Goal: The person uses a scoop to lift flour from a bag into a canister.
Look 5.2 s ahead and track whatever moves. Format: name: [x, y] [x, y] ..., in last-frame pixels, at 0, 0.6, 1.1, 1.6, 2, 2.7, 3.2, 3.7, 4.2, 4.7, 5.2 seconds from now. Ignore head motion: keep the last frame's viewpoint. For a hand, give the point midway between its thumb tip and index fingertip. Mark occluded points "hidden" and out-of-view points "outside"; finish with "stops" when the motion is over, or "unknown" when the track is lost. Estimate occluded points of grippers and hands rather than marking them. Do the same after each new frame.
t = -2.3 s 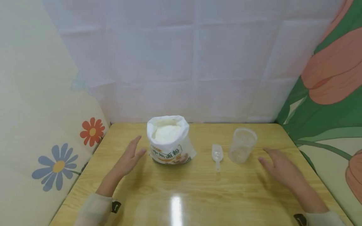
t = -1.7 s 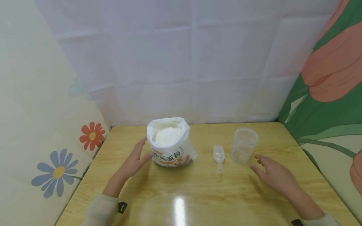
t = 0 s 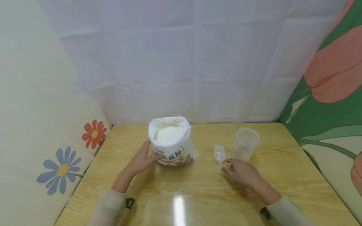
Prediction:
clear plastic scoop: [220, 156] [220, 156] [219, 155] [219, 155] [219, 155] [218, 147] [217, 145] [216, 143] [209, 131] [205, 124] [196, 123]
right hand: [227, 167] [224, 169] [224, 169] [227, 168] [231, 166] [229, 157] [229, 155] [229, 149] [223, 138] [217, 125] [208, 122]

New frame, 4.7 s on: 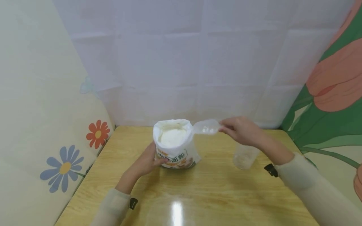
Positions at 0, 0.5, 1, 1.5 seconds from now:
clear plastic scoop: [209, 127] [200, 126] [190, 124] [186, 126]
right hand: [221, 128] [212, 125] [200, 124] [195, 125]

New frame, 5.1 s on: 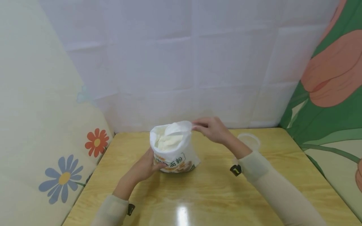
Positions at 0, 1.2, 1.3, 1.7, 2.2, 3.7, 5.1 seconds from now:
clear plastic scoop: [181, 128] [221, 121] [225, 122] [242, 127] [257, 132] [265, 138] [258, 140]
right hand: [193, 127] [237, 122] [242, 123] [260, 128] [275, 134] [282, 136] [270, 135]

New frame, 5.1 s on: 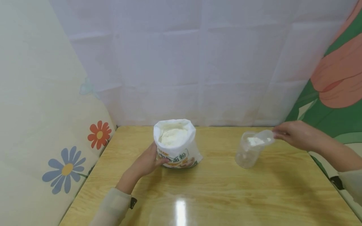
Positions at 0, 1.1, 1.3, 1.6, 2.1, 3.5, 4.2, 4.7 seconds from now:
clear plastic scoop: [263, 139] [265, 136] [267, 135] [269, 135] [257, 129] [202, 127] [187, 128] [182, 129]
right hand: [276, 134] [280, 133] [283, 133] [286, 134] [277, 132] [216, 127] [198, 126] [191, 125]

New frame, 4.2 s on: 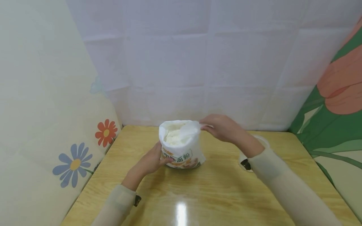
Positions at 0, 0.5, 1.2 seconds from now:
right hand: [203, 127] [196, 126] [194, 124]

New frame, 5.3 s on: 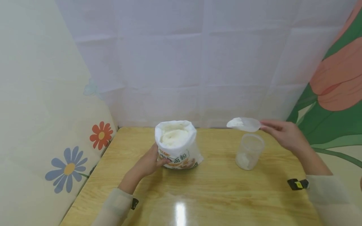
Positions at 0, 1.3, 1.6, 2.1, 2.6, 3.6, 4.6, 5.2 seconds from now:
clear plastic scoop: [247, 124] [271, 138] [271, 139] [268, 140] [266, 141] [265, 140] [266, 138] [265, 135]
right hand: [264, 125] [291, 139] [290, 140] [285, 141] [281, 142] [287, 145] [287, 144] [285, 138]

